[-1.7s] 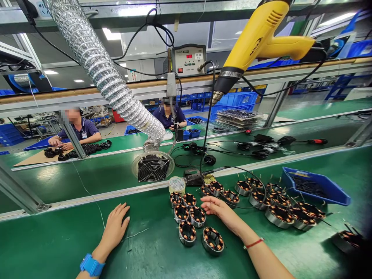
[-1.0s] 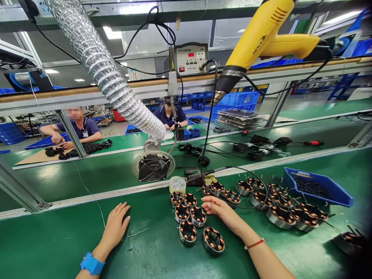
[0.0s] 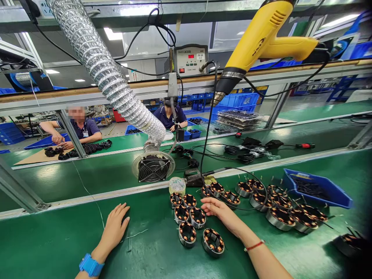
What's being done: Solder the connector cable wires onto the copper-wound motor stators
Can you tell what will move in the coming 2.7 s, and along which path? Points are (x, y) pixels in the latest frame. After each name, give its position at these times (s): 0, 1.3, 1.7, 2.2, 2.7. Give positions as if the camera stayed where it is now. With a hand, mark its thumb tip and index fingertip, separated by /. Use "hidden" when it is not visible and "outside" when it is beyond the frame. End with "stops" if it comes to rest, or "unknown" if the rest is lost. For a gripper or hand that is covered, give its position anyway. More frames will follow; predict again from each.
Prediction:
thin silver solder wire: (96, 201) (96, 201) (77, 218) (18, 256) (68, 105)
left hand: (126, 217)/(129, 208) (126, 212)/(129, 207) (107, 223)/(110, 217) (120, 261)/(122, 261) (56, 218)/(59, 207)
right hand: (204, 204)/(201, 202) (203, 204)/(201, 201) (198, 219)/(195, 214) (142, 261)/(135, 258) (222, 143)/(215, 141)

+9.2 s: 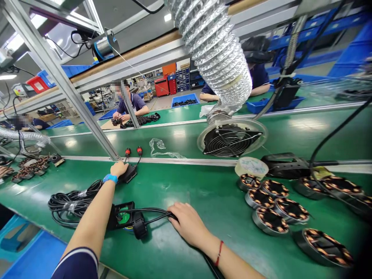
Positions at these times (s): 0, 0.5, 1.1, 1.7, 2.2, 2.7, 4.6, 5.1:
black cable assembly with round housing and red connector: (124, 215) (124, 220) (125, 238) (133, 251) (146, 215) (149, 225) hidden hidden
black cable assembly with round housing and red connector: (113, 217) (103, 229) (103, 235) (113, 252) (137, 210) (148, 213) hidden hidden
left hand: (130, 164)/(125, 165) (153, 229)/(154, 203) (182, 259)/(179, 227) (184, 271)/(184, 235) (132, 203)/(126, 200) (134, 216)/(124, 211) unknown
right hand: (171, 218)/(168, 215) (170, 228)/(170, 212) outside/(201, 268) outside outside/(218, 273) (224, 235)/(215, 228) unknown

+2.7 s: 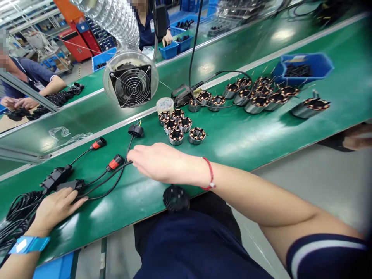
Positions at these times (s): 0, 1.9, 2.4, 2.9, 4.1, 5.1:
black cable assembly with round housing and red connector: (90, 194) hidden hidden (152, 142) (76, 189) (79, 187)
small black heat-shrink sleeves: hidden hidden hidden (314, 47) (150, 140) (150, 147)

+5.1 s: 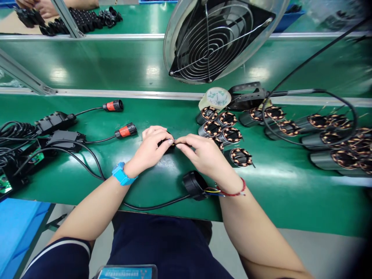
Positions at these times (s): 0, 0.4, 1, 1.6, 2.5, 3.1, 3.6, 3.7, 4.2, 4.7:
small black heat-shrink sleeves: (176, 143) (181, 141) (176, 139) (174, 140) (176, 140) (174, 142) (173, 143) (172, 144) (168, 143) (166, 142)
left hand: (172, 140)/(174, 143) (173, 142)/(175, 146) (170, 141)/(173, 145) (170, 141)/(172, 144) (171, 144)/(168, 147) (170, 144)/(168, 147) (160, 135)/(160, 130) (156, 132)/(157, 127) (161, 136)/(162, 130) (162, 140)/(167, 135)
right hand: (179, 144)/(174, 145) (186, 134)/(185, 135) (180, 136)/(177, 136) (178, 139)/(173, 139) (179, 136)/(179, 136) (179, 140)/(174, 138) (175, 142)/(171, 135) (173, 143)/(169, 135) (169, 145)/(161, 136) (167, 144)/(159, 140)

